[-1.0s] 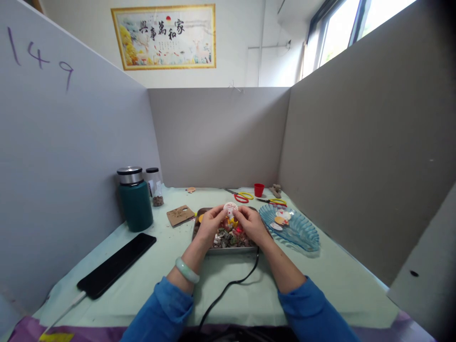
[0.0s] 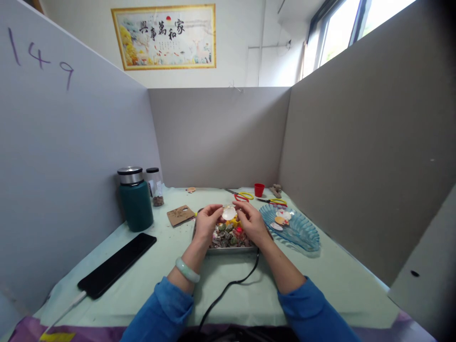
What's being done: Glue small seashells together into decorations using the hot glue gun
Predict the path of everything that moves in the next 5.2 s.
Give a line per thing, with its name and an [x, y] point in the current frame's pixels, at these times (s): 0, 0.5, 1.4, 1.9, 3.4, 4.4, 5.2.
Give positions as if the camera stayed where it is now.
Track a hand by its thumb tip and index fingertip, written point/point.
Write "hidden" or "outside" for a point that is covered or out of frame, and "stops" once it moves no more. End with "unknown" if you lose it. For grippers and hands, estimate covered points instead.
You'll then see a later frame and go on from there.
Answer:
right hand: [239, 211]/[232, 203] [237, 210]/[235, 211] [239, 208]/[237, 211] [239, 209]/[238, 206] [240, 208]/[235, 208] [235, 214]/[231, 214] [237, 208]/[237, 206]

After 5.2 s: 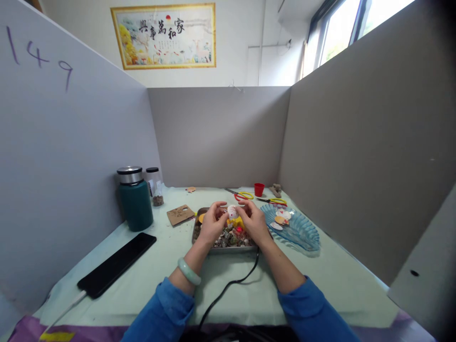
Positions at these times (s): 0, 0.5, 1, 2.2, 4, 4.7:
white and pink scallop shell decoration: [232, 211] [232, 212] [232, 211] [232, 207] [283, 218] [283, 218]
left hand: [230, 213]/[227, 205] [230, 210]/[229, 214] [230, 209]/[231, 211] [229, 210]/[230, 211] [225, 208]/[226, 210] [215, 209]/[215, 214]
right hand: [237, 208]/[237, 206] [238, 208]/[238, 213] [238, 207]/[238, 213] [238, 207]/[238, 213] [250, 200]/[251, 205] [238, 218]/[242, 220]

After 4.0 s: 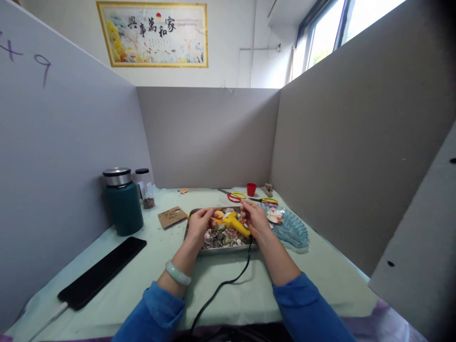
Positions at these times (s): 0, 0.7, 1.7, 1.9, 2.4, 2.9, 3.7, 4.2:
left hand: [216, 209]/[217, 210] [206, 210]/[207, 215] [201, 228]/[204, 227] [200, 228]/[204, 229] [199, 234]/[203, 230] [197, 235]/[203, 232] [202, 225]/[207, 225] [204, 220]/[207, 221]
right hand: [242, 200]/[242, 205] [229, 218]/[234, 220] [232, 229]/[235, 221] stops

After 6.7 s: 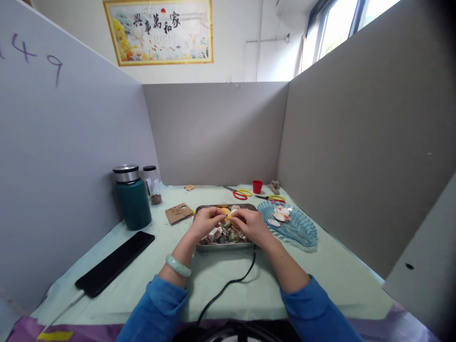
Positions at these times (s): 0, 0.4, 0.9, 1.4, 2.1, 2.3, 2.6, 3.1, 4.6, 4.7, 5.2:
left hand: [226, 216]/[225, 220] [228, 216]/[226, 219] [227, 215]/[225, 218] [221, 210]/[219, 218] [212, 230]/[218, 227] [212, 226]/[216, 224] [213, 217]/[220, 211] [225, 215]/[223, 207] [214, 213]/[214, 210] [211, 214]/[211, 210] [208, 213]/[208, 213]

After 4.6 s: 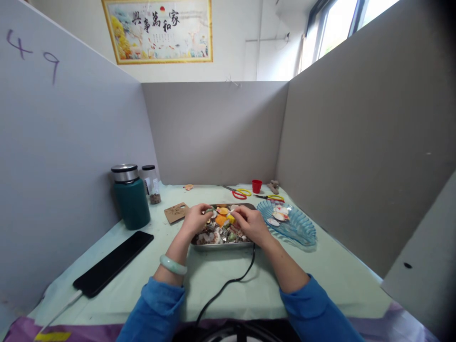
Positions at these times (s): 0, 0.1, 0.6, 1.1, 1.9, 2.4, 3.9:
yellow hot glue gun: [231, 219] [231, 219] [231, 219] [231, 219] [231, 219] [231, 219] [255, 199]
left hand: [213, 213]/[213, 209] [210, 214]/[210, 210] [207, 212]/[207, 213] [217, 219]/[213, 221] [205, 219]/[207, 219] [204, 227]/[205, 228] [232, 214]/[229, 218]
right hand: [233, 212]/[233, 217] [233, 213]/[233, 216] [233, 212]/[234, 219] [233, 213]/[234, 219] [237, 210]/[236, 215] [238, 209]/[237, 214] [247, 201]/[249, 202]

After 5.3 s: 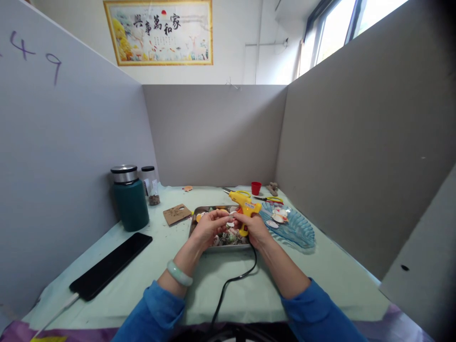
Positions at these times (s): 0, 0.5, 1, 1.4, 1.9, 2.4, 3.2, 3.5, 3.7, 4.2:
small brown seashell: [231, 218] [232, 216] [225, 214] [215, 209] stops
left hand: [232, 218]/[230, 216] [233, 219]/[232, 216] [225, 214]/[222, 214] [214, 210]/[215, 210] [211, 209]/[213, 212] stops
right hand: [234, 213]/[236, 211] [234, 213]/[235, 211] [237, 206]/[235, 209] [232, 212]/[237, 224] [229, 216]/[236, 226] stops

